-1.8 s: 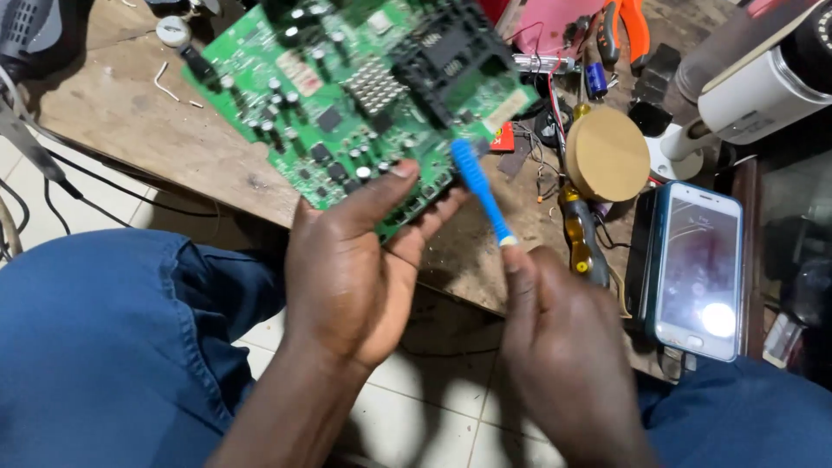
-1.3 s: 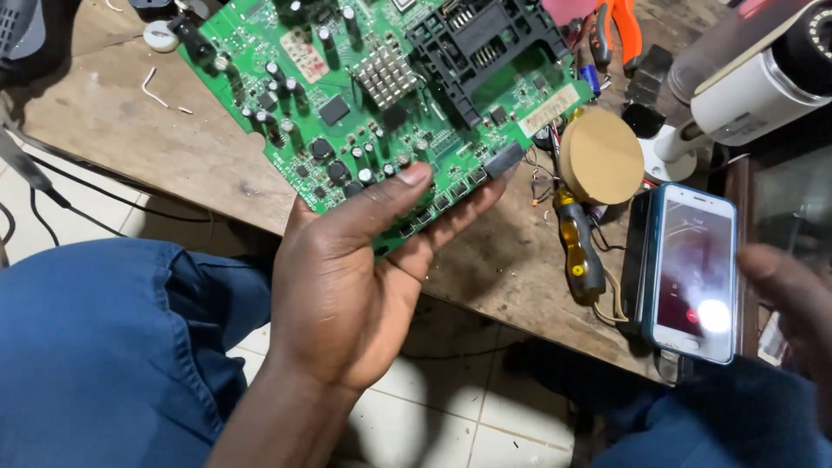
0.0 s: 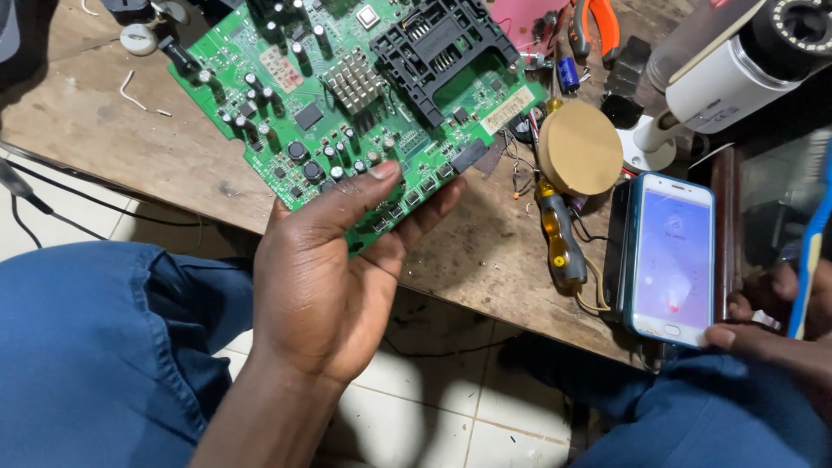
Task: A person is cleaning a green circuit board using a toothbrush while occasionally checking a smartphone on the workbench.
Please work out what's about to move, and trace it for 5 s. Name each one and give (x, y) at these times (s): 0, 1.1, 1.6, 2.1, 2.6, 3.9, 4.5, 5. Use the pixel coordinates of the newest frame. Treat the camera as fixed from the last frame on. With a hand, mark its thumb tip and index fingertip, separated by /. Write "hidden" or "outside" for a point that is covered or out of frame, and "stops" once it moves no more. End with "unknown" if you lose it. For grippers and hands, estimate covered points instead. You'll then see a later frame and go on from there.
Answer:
green circuit board: (348, 88) (363, 98) stops
blue toothbrush: (811, 254) (819, 251) (809, 247) (797, 209) (805, 248) hidden (795, 235) (788, 234)
left hand: (392, 172)/(369, 127) (400, 178)/(377, 152) (401, 182)/(375, 147) (405, 181)/(385, 163) (405, 181)/(381, 162) (400, 178)/(367, 164) (401, 178)/(368, 167) (402, 179)/(368, 156)
right hand: (712, 339)/(776, 296) (759, 233)/(752, 222) (740, 224)/(741, 249) (726, 224)/(720, 220) (740, 217)/(713, 218) (762, 212)/(726, 229) (732, 211)/(698, 211) (722, 211)/(710, 203)

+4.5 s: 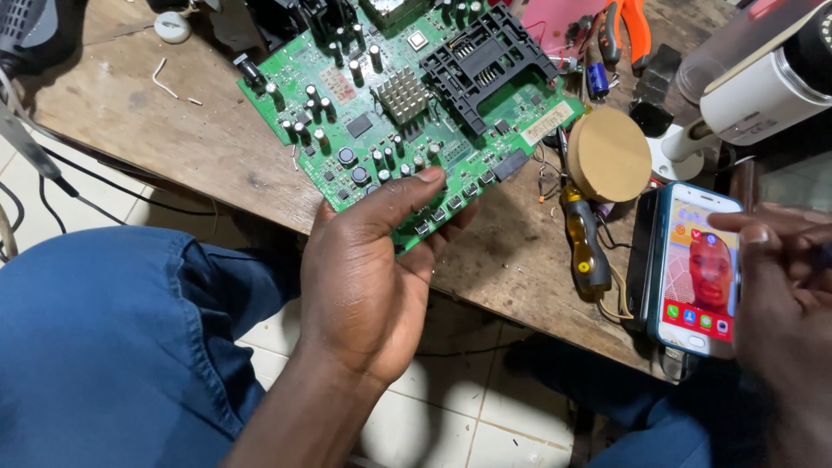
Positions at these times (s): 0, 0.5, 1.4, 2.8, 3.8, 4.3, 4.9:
green circuit board: (402, 100) (403, 104) (396, 133) (399, 139) (409, 122) (437, 112) (392, 103)
blue toothbrush: (823, 254) (816, 252) (820, 257) (800, 225) (683, 217) (609, 211) (647, 149)
left hand: (436, 180)/(401, 167) (437, 181)/(402, 155) (426, 192)/(401, 156) (428, 198)/(406, 170) (438, 193)/(395, 163) (429, 153)/(411, 145) (396, 138)/(362, 121)
right hand: (760, 226)/(722, 224) (749, 226)/(736, 217) (761, 226)/(729, 231) (728, 228)/(712, 217) (735, 232)/(714, 266) (608, 265)/(554, 277) (773, 248)/(748, 280)

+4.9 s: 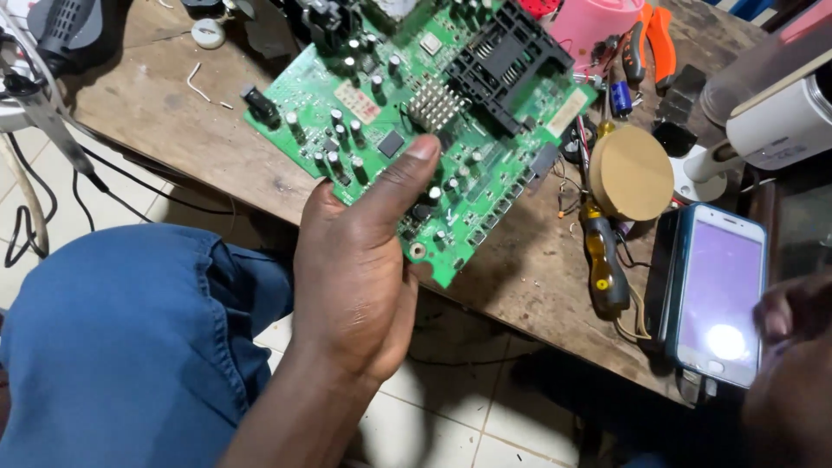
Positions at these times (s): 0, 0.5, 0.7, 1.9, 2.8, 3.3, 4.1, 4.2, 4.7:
green circuit board: (424, 114) (443, 144) (438, 145) (455, 169) (476, 173) (506, 179) stops
blue toothbrush: (672, 167) (693, 131) (618, 124) outside (778, 131) (642, 154) (769, 222) (781, 228) (830, 255)
round tan disc: (632, 173) (628, 171) (604, 147) (625, 145) stops
left hand: (428, 149)/(391, 130) (454, 176)/(391, 188) (444, 169)/(376, 193) (464, 200)/(413, 208) (481, 209)/(466, 192) (503, 209)/(487, 216) (513, 203)/(407, 217) (506, 198)/(388, 215) (504, 195)/(466, 187)
right hand: (795, 271)/(767, 303) (648, 227)/(671, 202) (628, 207)/(651, 181) (766, 224)/(824, 258) (637, 199)/(626, 214) (588, 222)/(586, 208) (769, 225)/(761, 241) (771, 250)/(786, 263) (745, 320)/(819, 316)

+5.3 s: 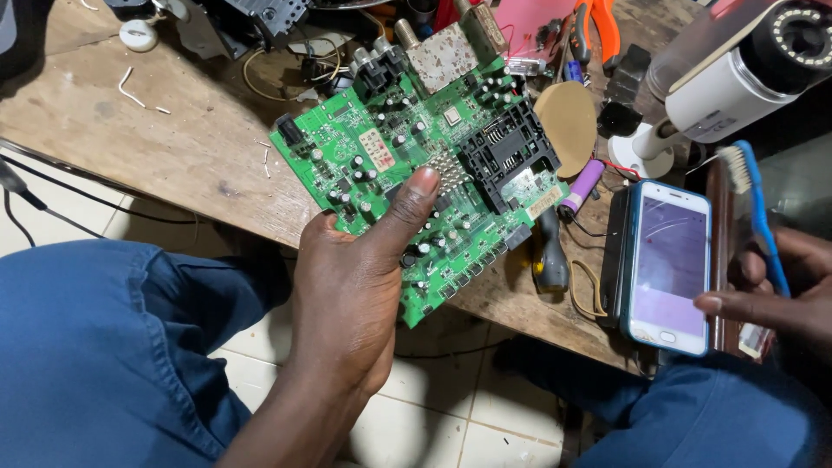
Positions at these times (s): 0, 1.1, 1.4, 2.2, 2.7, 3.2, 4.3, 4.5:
blue toothbrush: (762, 224) (767, 222) (765, 215) (775, 340) (768, 290) (774, 296) (778, 301) (777, 294)
left hand: (431, 181)/(423, 160) (417, 173)/(397, 197) (415, 175)/(406, 174) (415, 178)/(406, 159) (413, 174)/(393, 165) (416, 176)/(399, 157) (413, 174)/(391, 165) (414, 175)/(397, 157)
right hand: (700, 304)/(755, 285) (706, 301)/(757, 285) (696, 280)/(751, 276) (762, 274)/(780, 297) (676, 300)/(739, 295) (685, 292)/(742, 289) (692, 304)/(745, 306) (696, 292)/(747, 303)

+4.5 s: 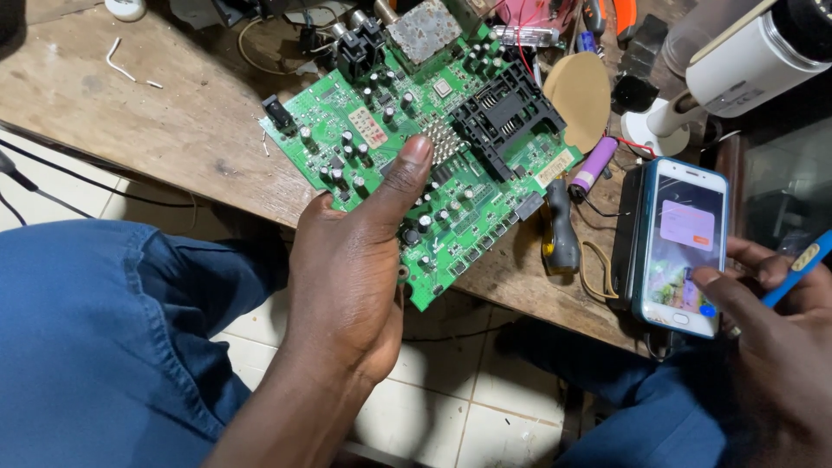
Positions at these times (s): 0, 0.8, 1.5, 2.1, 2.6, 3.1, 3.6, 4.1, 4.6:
green circuit board: (424, 143) (423, 143) (421, 143) (412, 138) (410, 136) (415, 136) (445, 145) (445, 146) (432, 149)
left hand: (422, 148)/(402, 131) (420, 146)/(388, 152) (419, 149)/(395, 138) (405, 147)/(323, 192) (390, 137)/(328, 189) (411, 140)/(339, 173) (440, 161)/(339, 171) (418, 136)/(343, 175) (400, 137)/(406, 126)
right hand: (708, 274)/(762, 285) (698, 296)/(757, 287) (718, 255)/(758, 273) (790, 241)/(767, 252) (827, 246)/(788, 258) (773, 250)/(770, 253) (776, 250)/(775, 254) (782, 251)/(783, 258) (785, 255)/(770, 260)

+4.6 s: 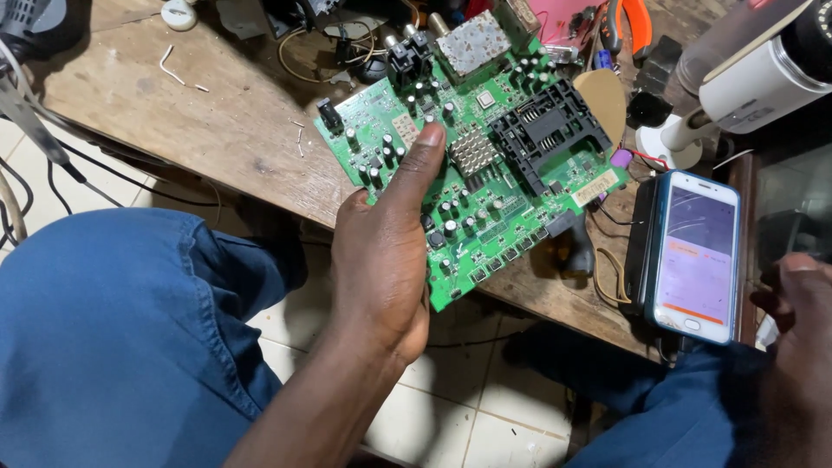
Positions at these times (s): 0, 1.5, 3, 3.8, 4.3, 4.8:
green circuit board: (465, 151) (491, 167) (526, 184) (519, 183) (513, 179) (514, 177)
blue toothbrush: hidden hidden hidden (813, 293) (797, 291) (781, 278)
left hand: (442, 137)/(439, 130) (406, 120)/(384, 238) (498, 165)/(421, 186) (497, 163)/(478, 156) (490, 160)/(486, 145) (491, 161)/(489, 149)
right hand: (794, 263)/(780, 269) (781, 275)/(772, 271) (788, 270)/(771, 273) (739, 258)/(782, 279) (706, 288)/(768, 280) (682, 302)/(751, 286)

